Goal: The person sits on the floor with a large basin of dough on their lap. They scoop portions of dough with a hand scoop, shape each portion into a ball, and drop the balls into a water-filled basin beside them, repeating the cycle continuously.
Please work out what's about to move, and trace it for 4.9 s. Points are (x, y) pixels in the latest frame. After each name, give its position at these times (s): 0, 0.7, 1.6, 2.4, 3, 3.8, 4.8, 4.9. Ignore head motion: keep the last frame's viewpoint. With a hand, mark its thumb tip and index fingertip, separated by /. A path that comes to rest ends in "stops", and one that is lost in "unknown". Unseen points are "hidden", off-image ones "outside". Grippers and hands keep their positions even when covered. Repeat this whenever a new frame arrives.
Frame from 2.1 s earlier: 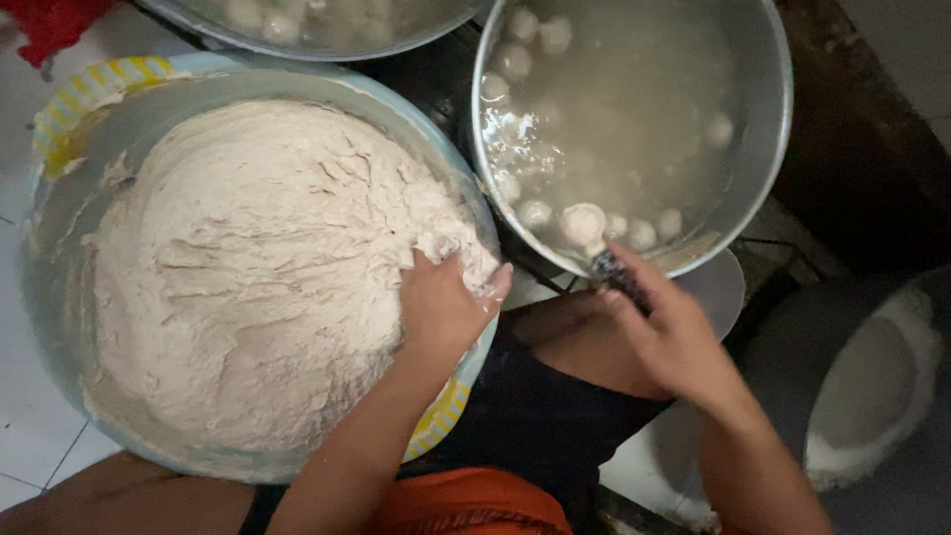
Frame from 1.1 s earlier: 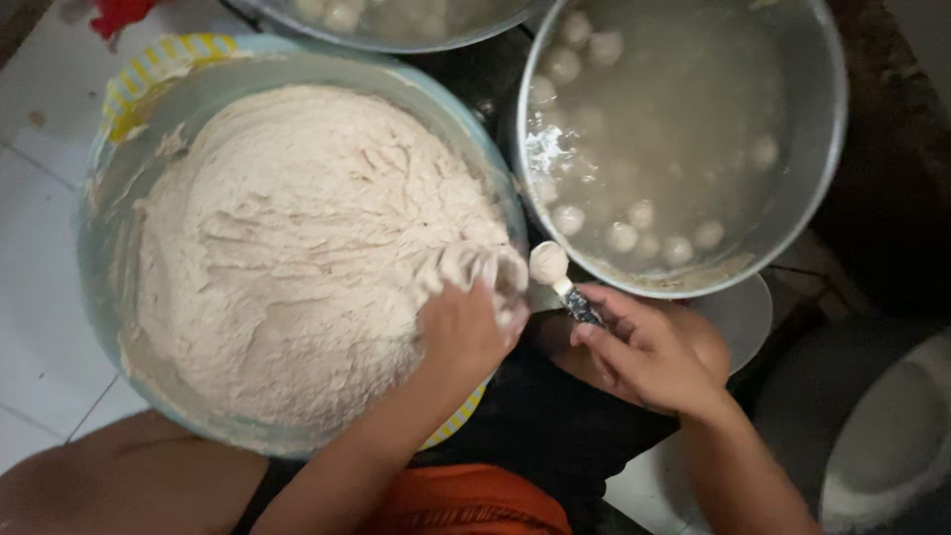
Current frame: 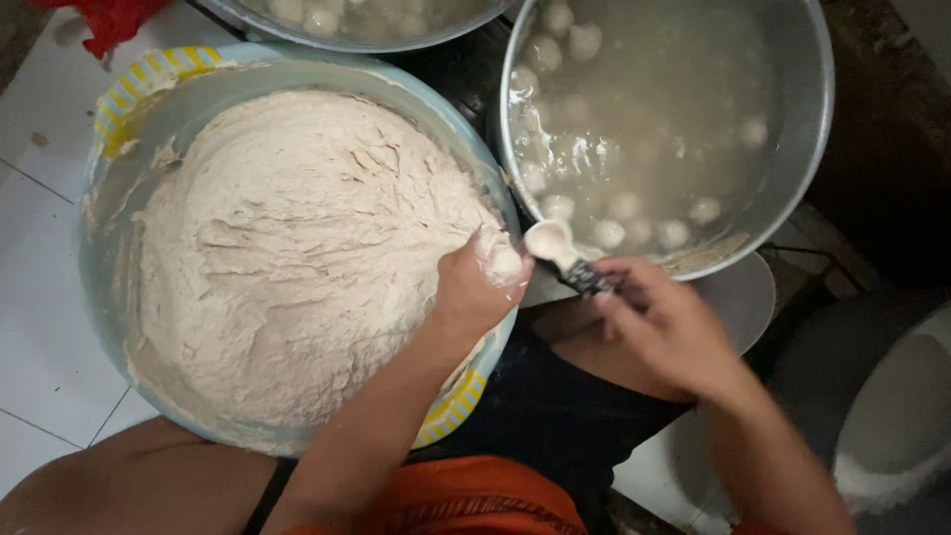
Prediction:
small scoop with black handle: (572, 266) (653, 221) (659, 212) (575, 279) (600, 274) (685, 153) (553, 279) (555, 276)
pale dough ball: (504, 262) (612, 204) hidden hidden hidden hidden hidden hidden
pale dough ball: hidden hidden hidden hidden (514, 273) (666, 122) hidden hidden
left hand: (529, 252)/(507, 241) (532, 252)/(495, 241) (536, 264)/(491, 245) (536, 263)/(503, 252) (540, 261)/(517, 258) (510, 257)/(463, 253) (536, 257)/(521, 248) (529, 259)/(514, 243)
right hand: (604, 305)/(594, 279) (667, 256)/(679, 219) (668, 252)/(678, 202) (599, 314)/(580, 272) (620, 321)/(615, 275) (689, 195)/(694, 151) (576, 307)/(563, 274) (582, 302)/(562, 275)

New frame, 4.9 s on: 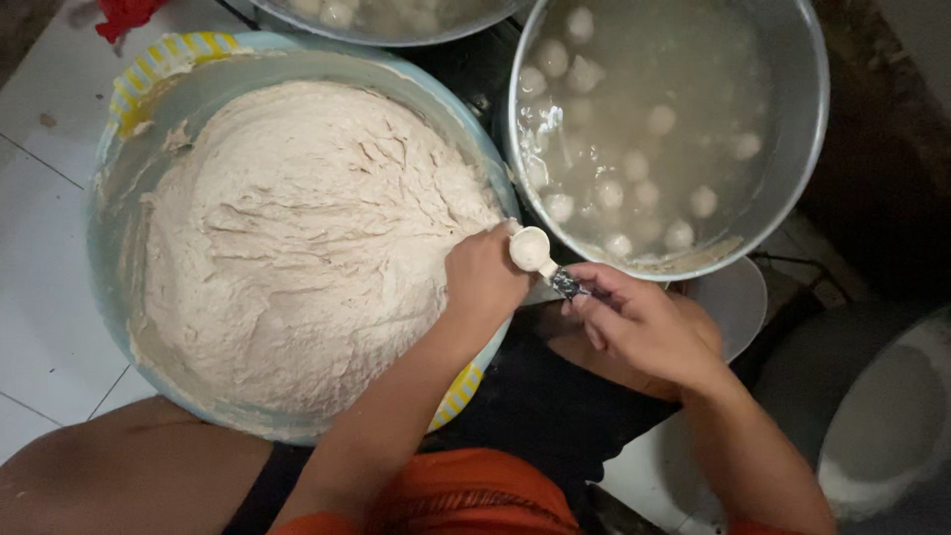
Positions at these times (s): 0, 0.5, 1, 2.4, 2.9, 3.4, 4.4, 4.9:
small scoop with black handle: (554, 275) (684, 151) (544, 268) (587, 183) (582, 246) (543, 263) (719, 107) (727, 118)
pale dough ball: hidden hidden hidden hidden (497, 255) (518, 237) hidden hidden
left hand: (530, 258)/(515, 242) (527, 236)/(505, 236) (530, 256)/(515, 247) (525, 246)/(492, 241) (526, 248)/(507, 245) (534, 256)/(506, 232) (529, 256)/(460, 249) (340, 116)/(288, 106)
right hand: (580, 302)/(561, 275) (694, 189)/(691, 157) (566, 300)/(547, 260) (603, 218)/(587, 176) (608, 278)/(592, 243) (567, 290)/(546, 253) (707, 135)/(734, 103) (716, 143)/(726, 118)

